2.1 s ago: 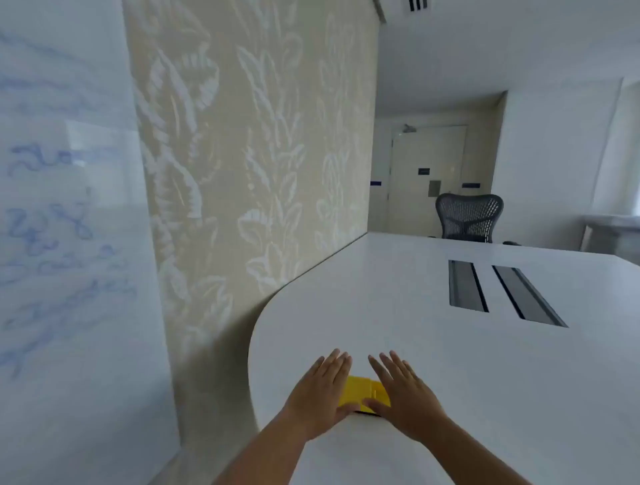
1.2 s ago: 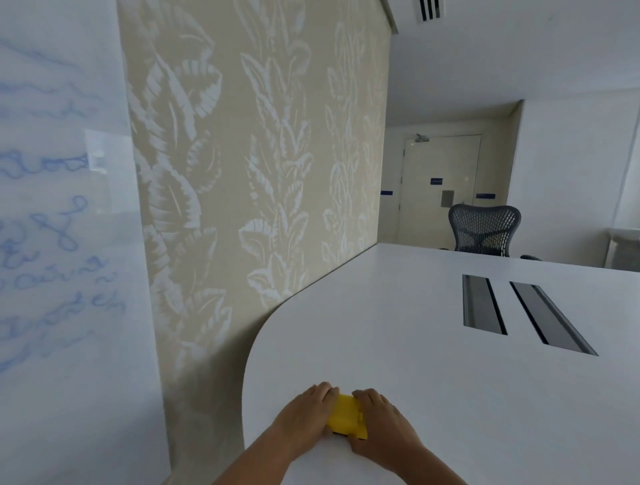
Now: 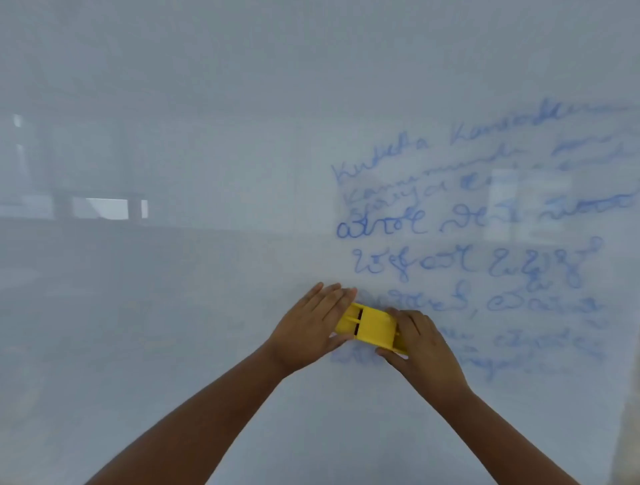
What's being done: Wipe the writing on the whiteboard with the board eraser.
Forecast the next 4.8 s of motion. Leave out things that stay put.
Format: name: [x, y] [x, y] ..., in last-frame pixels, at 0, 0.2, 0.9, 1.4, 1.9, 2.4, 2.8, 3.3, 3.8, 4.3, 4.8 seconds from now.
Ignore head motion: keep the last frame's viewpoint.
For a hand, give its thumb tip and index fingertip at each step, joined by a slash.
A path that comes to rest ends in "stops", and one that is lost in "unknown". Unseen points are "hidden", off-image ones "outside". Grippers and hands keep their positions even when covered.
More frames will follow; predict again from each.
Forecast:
yellow board eraser: [370, 326] [352, 293] [343, 239] [337, 230] [397, 191] [383, 175] [363, 186] [331, 238] [306, 301] [333, 331] [361, 325]
left hand: [354, 327]/[349, 290] [291, 270]/[281, 239] [267, 259]/[257, 227] [266, 261]/[257, 229] [265, 263]/[257, 229] [264, 264]/[257, 230] [265, 263]/[257, 229] [265, 265]/[256, 230] [265, 266]/[256, 231] [263, 265]/[254, 231] [304, 265]/[302, 228]
right hand: [376, 353]/[387, 311] [357, 314]/[359, 274] [337, 258]/[343, 226] [331, 250]/[340, 218] [383, 210]/[408, 179] [372, 198]/[391, 163] [356, 210]/[370, 174] [321, 261]/[330, 229] [302, 321]/[308, 293] [328, 351]/[339, 327] [343, 342]/[368, 324]

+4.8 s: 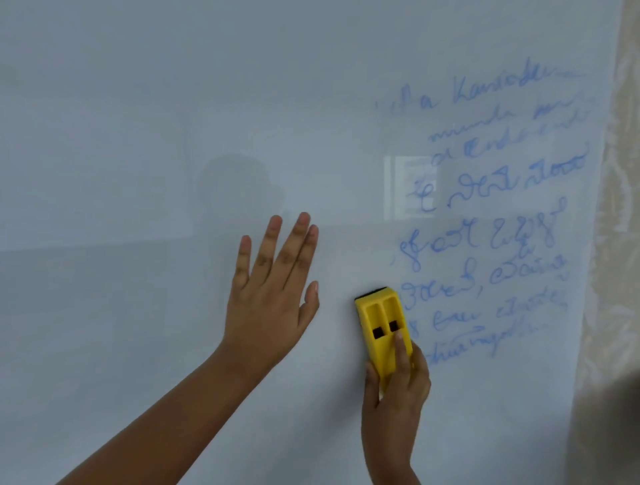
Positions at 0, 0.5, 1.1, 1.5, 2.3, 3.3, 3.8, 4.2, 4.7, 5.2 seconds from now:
yellow board eraser: [386, 335] [389, 350] [428, 324] [428, 284] [425, 251] [471, 208] [447, 157] [443, 127] [389, 131] [424, 140]
left hand: [308, 273]/[303, 220] [319, 274]/[312, 229] [317, 275]/[310, 231] [317, 277]/[311, 233] [338, 254]/[334, 205] [349, 217]/[331, 170] [347, 217]/[332, 172] [347, 218]/[330, 172] [347, 217]/[330, 172] [346, 220]/[328, 178]
right hand: [371, 363]/[397, 332] [385, 381]/[403, 345] [407, 347]/[435, 315] [401, 311]/[433, 271] [403, 285]/[426, 240] [447, 239]/[483, 194] [424, 192]/[458, 139] [420, 158]/[443, 119] [377, 167]/[391, 130] [413, 172]/[427, 138]

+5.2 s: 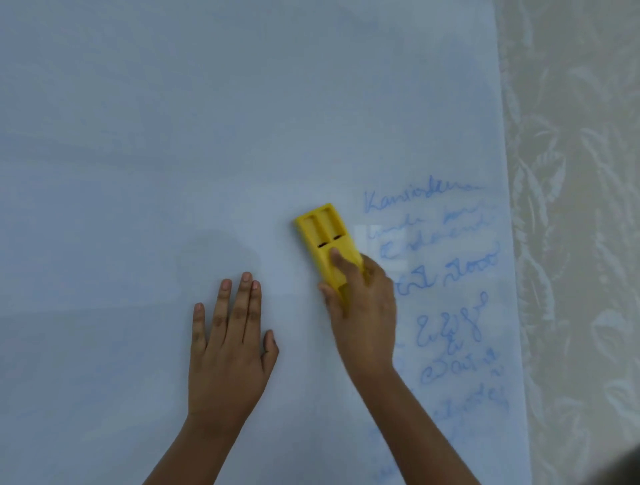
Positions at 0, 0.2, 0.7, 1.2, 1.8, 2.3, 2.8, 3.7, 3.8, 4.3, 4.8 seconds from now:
yellow board eraser: [332, 250] [375, 222] [370, 261] [419, 217] [405, 221] [475, 193] [489, 205] [441, 238] [468, 230] [402, 201] [385, 222]
left hand: [261, 325]/[244, 281] [261, 326]/[242, 282] [269, 327]/[248, 280] [299, 321]/[284, 275] [300, 323]/[285, 276] [300, 324]/[283, 279] stops
right hand: [323, 279]/[335, 248] [359, 248]/[376, 220] [365, 292]/[374, 262] [410, 241]/[426, 217] [401, 254]/[412, 221] [466, 213]/[484, 193] [472, 219]/[493, 199] [435, 263]/[450, 228] [454, 253]/[474, 221] [394, 230]/[408, 190] [374, 254]/[386, 216]

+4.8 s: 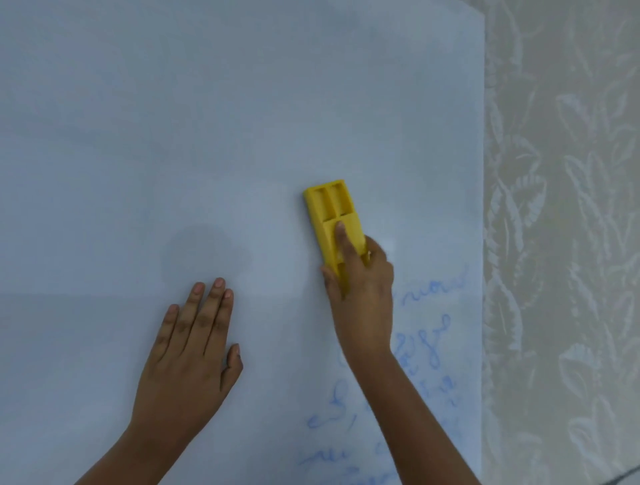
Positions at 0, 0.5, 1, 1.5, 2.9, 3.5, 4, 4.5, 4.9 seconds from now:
yellow board eraser: [337, 230] [410, 283] [487, 255] [442, 265] [379, 393] [440, 352] [441, 353] [392, 393] [384, 387]
right hand: [323, 264]/[338, 223] [403, 310]/[418, 277] [473, 267]/[504, 249] [429, 288]/[451, 259] [368, 432]/[382, 391] [423, 384]/[444, 350] [423, 386]/[445, 352] [377, 441]/[399, 391] [376, 435]/[391, 392]

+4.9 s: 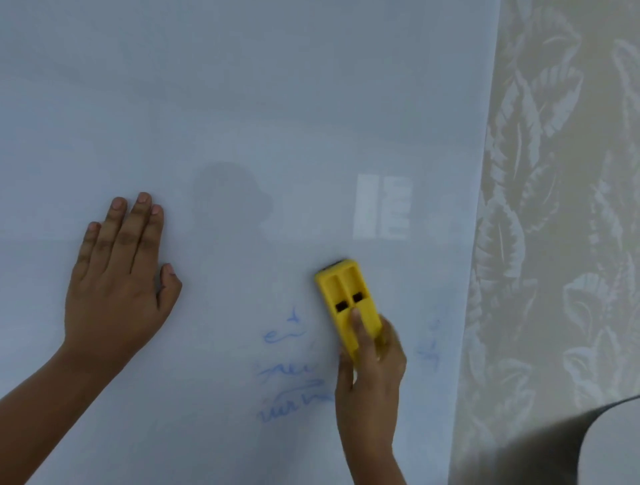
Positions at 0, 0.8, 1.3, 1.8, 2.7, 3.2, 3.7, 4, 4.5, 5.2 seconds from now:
yellow board eraser: [350, 308] [419, 312] [429, 325] [362, 352] [241, 375] [247, 413] [297, 410] [329, 383] [288, 404] [271, 451]
left hand: [161, 255]/[146, 201] [156, 257]/[144, 202] [156, 257]/[143, 203] [157, 259]/[145, 204] [142, 259]/[147, 207] [147, 260]/[147, 209] [152, 260]/[147, 209] [152, 261]/[146, 208] [156, 263]/[148, 210] [154, 264]/[151, 214]
right hand: [341, 354]/[353, 311] [397, 342]/[421, 308] [410, 358]/[434, 325] [355, 385]/[368, 346] [238, 415]/[238, 374] [236, 451]/[248, 412] [277, 441]/[297, 403] [302, 416]/[323, 384] [275, 447]/[285, 415] outside/[281, 443]

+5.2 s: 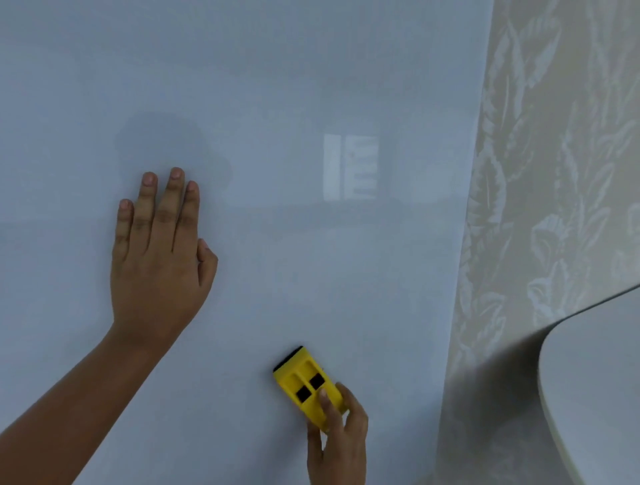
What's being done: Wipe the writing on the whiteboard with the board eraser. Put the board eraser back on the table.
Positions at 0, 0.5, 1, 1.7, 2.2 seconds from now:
yellow board eraser: [310, 388] [349, 349] [535, 445] outside outside
left hand: [188, 230]/[180, 178] [296, 310]/[289, 255] outside/[521, 404] outside outside
right hand: [303, 422]/[322, 379] [342, 391]/[350, 342] outside/[538, 444] outside outside

